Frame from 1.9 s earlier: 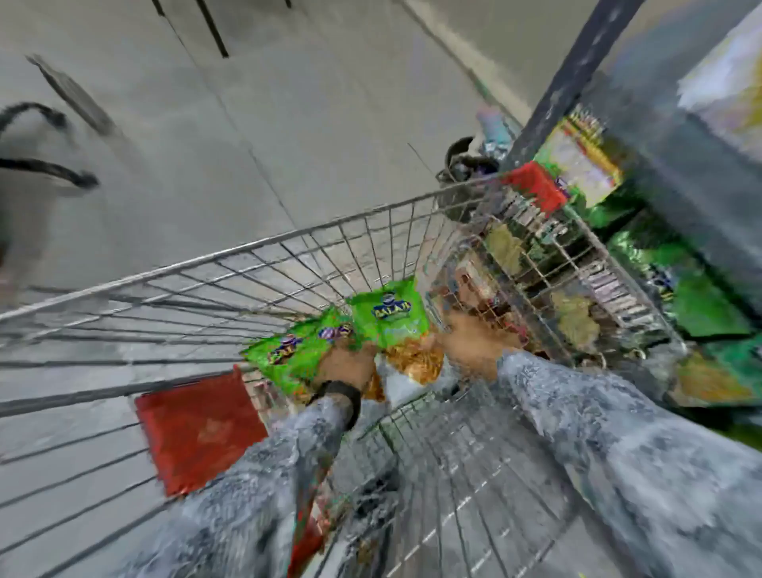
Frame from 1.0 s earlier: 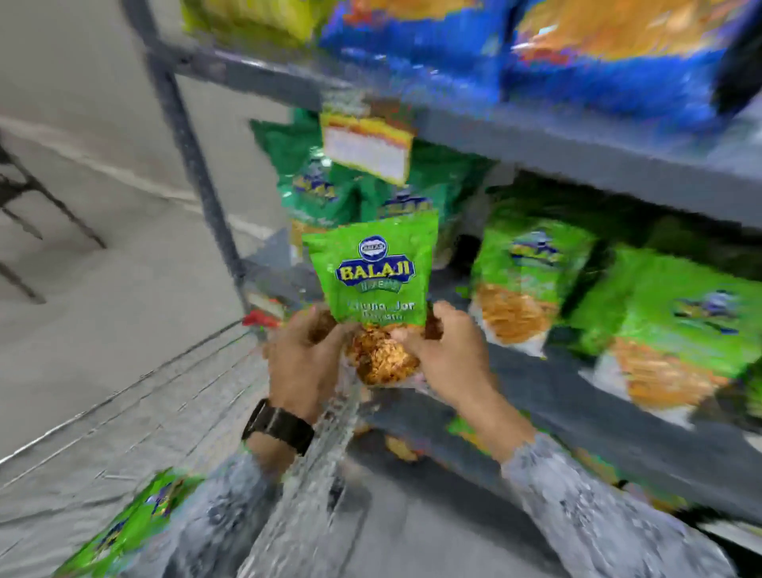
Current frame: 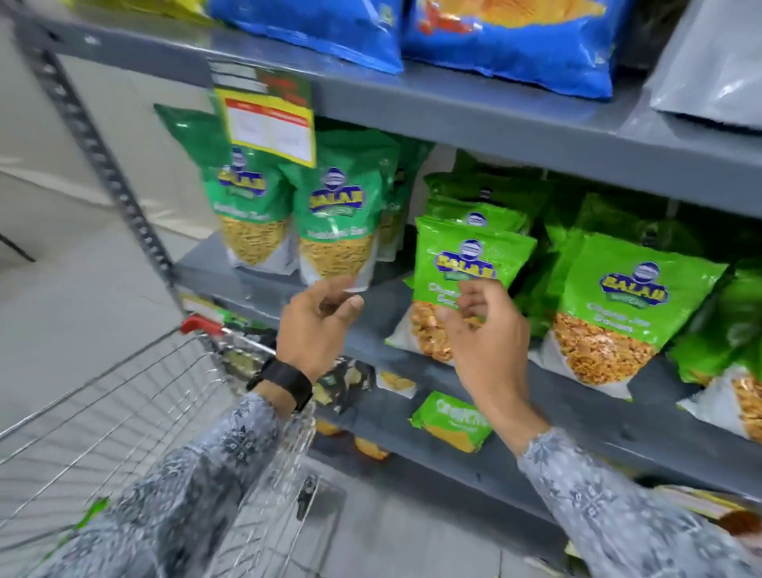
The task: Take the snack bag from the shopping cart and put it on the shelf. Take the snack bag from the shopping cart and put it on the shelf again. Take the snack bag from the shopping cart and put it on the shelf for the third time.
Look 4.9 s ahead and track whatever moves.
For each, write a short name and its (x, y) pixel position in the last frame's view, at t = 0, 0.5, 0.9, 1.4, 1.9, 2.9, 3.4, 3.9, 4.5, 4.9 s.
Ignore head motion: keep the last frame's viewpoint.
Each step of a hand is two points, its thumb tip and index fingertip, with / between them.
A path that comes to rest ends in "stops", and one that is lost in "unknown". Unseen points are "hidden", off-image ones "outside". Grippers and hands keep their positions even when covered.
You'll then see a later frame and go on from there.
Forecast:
green Balaji Chana Jor Garam snack bag: (77, 543) (77, 543) (122, 542) (123, 507) (332, 324) (602, 352) stops
green Balaji Chana Jor Garam snack bag: outside outside outside outside outside outside outside outside (99, 510) (401, 312)
left hand: (358, 299)/(354, 283) outside (105, 562)/outside (102, 525)/(94, 547) (312, 347)/(303, 324) (537, 341)/(518, 307) (33, 430)/(20, 403) outside (105, 531)/(93, 528) (386, 349)/(367, 318)
right hand: (438, 308)/(456, 288) (70, 466)/(81, 410) (142, 512)/(149, 493) (141, 505)/(150, 497) (352, 343)/(371, 338) (630, 353)/(657, 329) (108, 404)/(94, 350) (102, 554)/(114, 540) (138, 501)/(156, 487) (442, 357)/(452, 356)

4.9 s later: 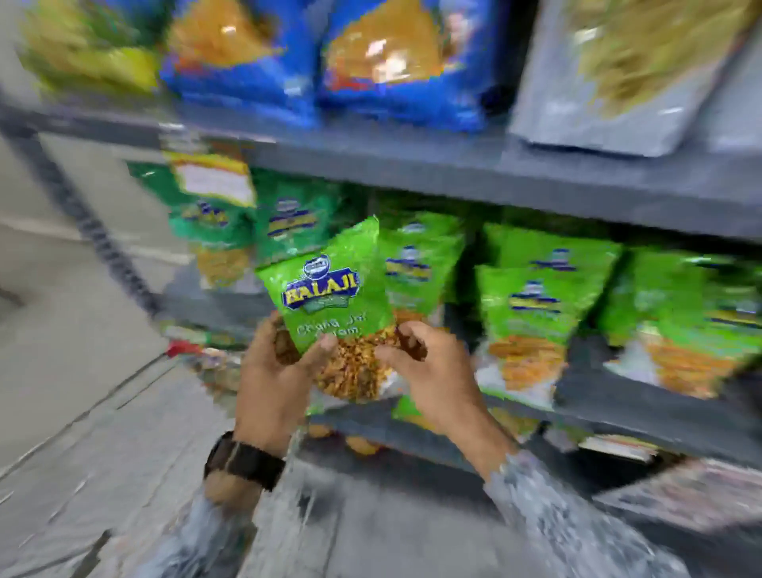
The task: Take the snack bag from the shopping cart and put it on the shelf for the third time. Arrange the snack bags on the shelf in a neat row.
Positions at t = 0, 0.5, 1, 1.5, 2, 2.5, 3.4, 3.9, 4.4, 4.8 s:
green Balaji Chana Jor Garam snack bag: (413, 282) (413, 282) (413, 282) (413, 282) (413, 282) (413, 282) (413, 282) (413, 282) (413, 282) (402, 294)
green Balaji Chana Jor Garam snack bag: (527, 334) (527, 334) (527, 334) (527, 334) (527, 334) (540, 331) (524, 329) (538, 321) stops
green Balaji Chana Jor Garam snack bag: (337, 317) (703, 346) (688, 351) (682, 362) (697, 363) stops
left hand: (330, 349)/(314, 325) (695, 377)/(668, 340) (706, 289)/(685, 301) (676, 436)/(652, 386) (543, 332)/(534, 323) (519, 259)/(510, 266) (509, 387)/(484, 363) (515, 383)/(490, 359) (362, 257)/(351, 251) (380, 231)/(378, 231)
right hand: (376, 350)/(387, 348) (738, 395)/(743, 391) (707, 415)/(711, 412) outside (645, 382)/(650, 369) (568, 407)/(567, 411) (575, 265)/(573, 285) (597, 266)/(603, 271) (424, 362)/(429, 346) (425, 362)/(429, 370)

